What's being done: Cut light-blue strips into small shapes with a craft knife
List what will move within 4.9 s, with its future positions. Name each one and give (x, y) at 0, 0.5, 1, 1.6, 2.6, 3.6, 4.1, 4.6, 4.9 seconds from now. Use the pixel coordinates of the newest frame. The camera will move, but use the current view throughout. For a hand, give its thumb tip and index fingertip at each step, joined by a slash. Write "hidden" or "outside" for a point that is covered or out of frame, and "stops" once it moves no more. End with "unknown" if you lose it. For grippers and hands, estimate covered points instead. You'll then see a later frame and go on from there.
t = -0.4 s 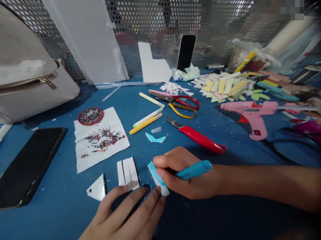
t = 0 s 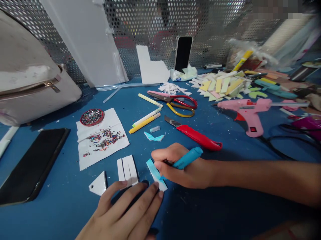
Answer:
blue marker pen: (183, 163) (183, 164) (176, 158) (176, 161) (176, 165) (180, 158) (180, 160) (172, 159) (169, 156)
left hand: (153, 224)/(163, 198) (153, 226)/(162, 198) (152, 227)/(162, 198) (158, 226)/(162, 198) stops
right hand: (155, 168)/(172, 170) (158, 174)/(176, 174) (155, 163)/(155, 158) (150, 162)/(170, 163) (151, 168)/(169, 168) (151, 161)/(160, 169) (150, 163)/(165, 168) (146, 174)/(159, 168) (151, 172)/(155, 171)

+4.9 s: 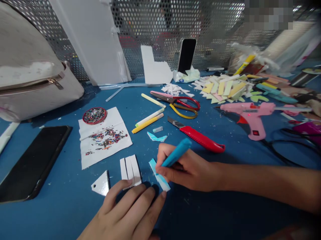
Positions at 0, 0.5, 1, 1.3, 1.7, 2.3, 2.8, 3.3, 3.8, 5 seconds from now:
blue marker pen: (174, 157) (168, 157) (167, 159) (168, 156) (183, 148) (187, 158) (187, 162) (185, 159) (185, 159) (188, 161)
left hand: (162, 230)/(166, 197) (159, 225)/(165, 196) (161, 227)/(165, 196) (161, 229)/(165, 197) (158, 232)/(166, 200) (155, 226)/(165, 197) (153, 229)/(163, 196) (155, 230)/(164, 195) stops
right hand: (156, 173)/(160, 172) (156, 175)/(163, 175) (156, 177)/(163, 176) (157, 176)/(163, 176) (162, 160)/(160, 161) (161, 160)/(177, 164) (160, 163)/(179, 165) (160, 161)/(177, 166) stops

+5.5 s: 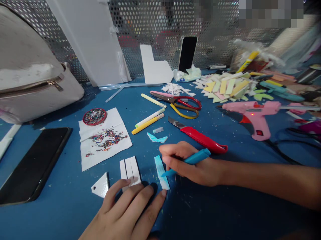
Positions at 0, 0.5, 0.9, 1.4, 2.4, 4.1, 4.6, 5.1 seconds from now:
blue marker pen: (187, 163) (188, 163) (189, 162) (189, 165) (188, 159) (193, 158) (190, 156) (193, 159)
right hand: (162, 165)/(181, 171) (162, 167)/(180, 174) (162, 168)/(182, 175) (162, 166)/(182, 174) (162, 156)/(180, 166) (167, 150)/(183, 162) (165, 148)/(179, 163) (167, 150)/(180, 165)

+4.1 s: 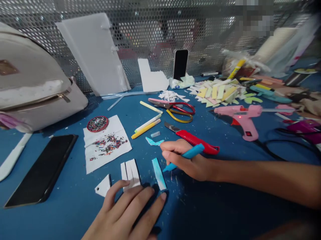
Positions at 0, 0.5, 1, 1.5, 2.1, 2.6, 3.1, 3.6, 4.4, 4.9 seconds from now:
blue marker pen: (184, 157) (182, 156) (184, 158) (189, 160) (194, 161) (194, 153) (193, 153) (191, 153) (182, 160) (179, 169)
light-blue colored strip: (159, 175) (159, 175) (159, 175) (159, 175) (159, 176) (162, 179) (150, 171) (149, 170) (153, 186) (152, 187)
right hand: (162, 151)/(176, 162) (160, 150)/(173, 163) (161, 151)/(173, 164) (167, 149)/(176, 164) (172, 149)/(178, 164) (177, 140)/(180, 155) (175, 140)/(180, 155) (173, 140)/(179, 156) (160, 154)/(171, 164) (158, 170)/(169, 171)

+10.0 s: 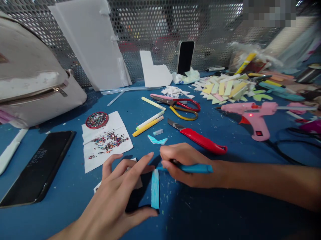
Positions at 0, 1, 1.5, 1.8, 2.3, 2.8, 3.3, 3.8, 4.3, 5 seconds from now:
blue marker pen: (186, 169) (187, 177) (186, 170) (187, 170) (190, 182) (189, 172) (189, 175) (191, 183) (191, 180) (193, 189)
right hand: (164, 170)/(174, 172) (164, 173)/(172, 173) (164, 172)/(174, 173) (165, 172)/(174, 172) (166, 178)/(174, 178) (166, 172)/(176, 173) (166, 173)/(175, 174) (167, 178)/(175, 179) (167, 179)/(176, 183) (168, 188)/(178, 188)

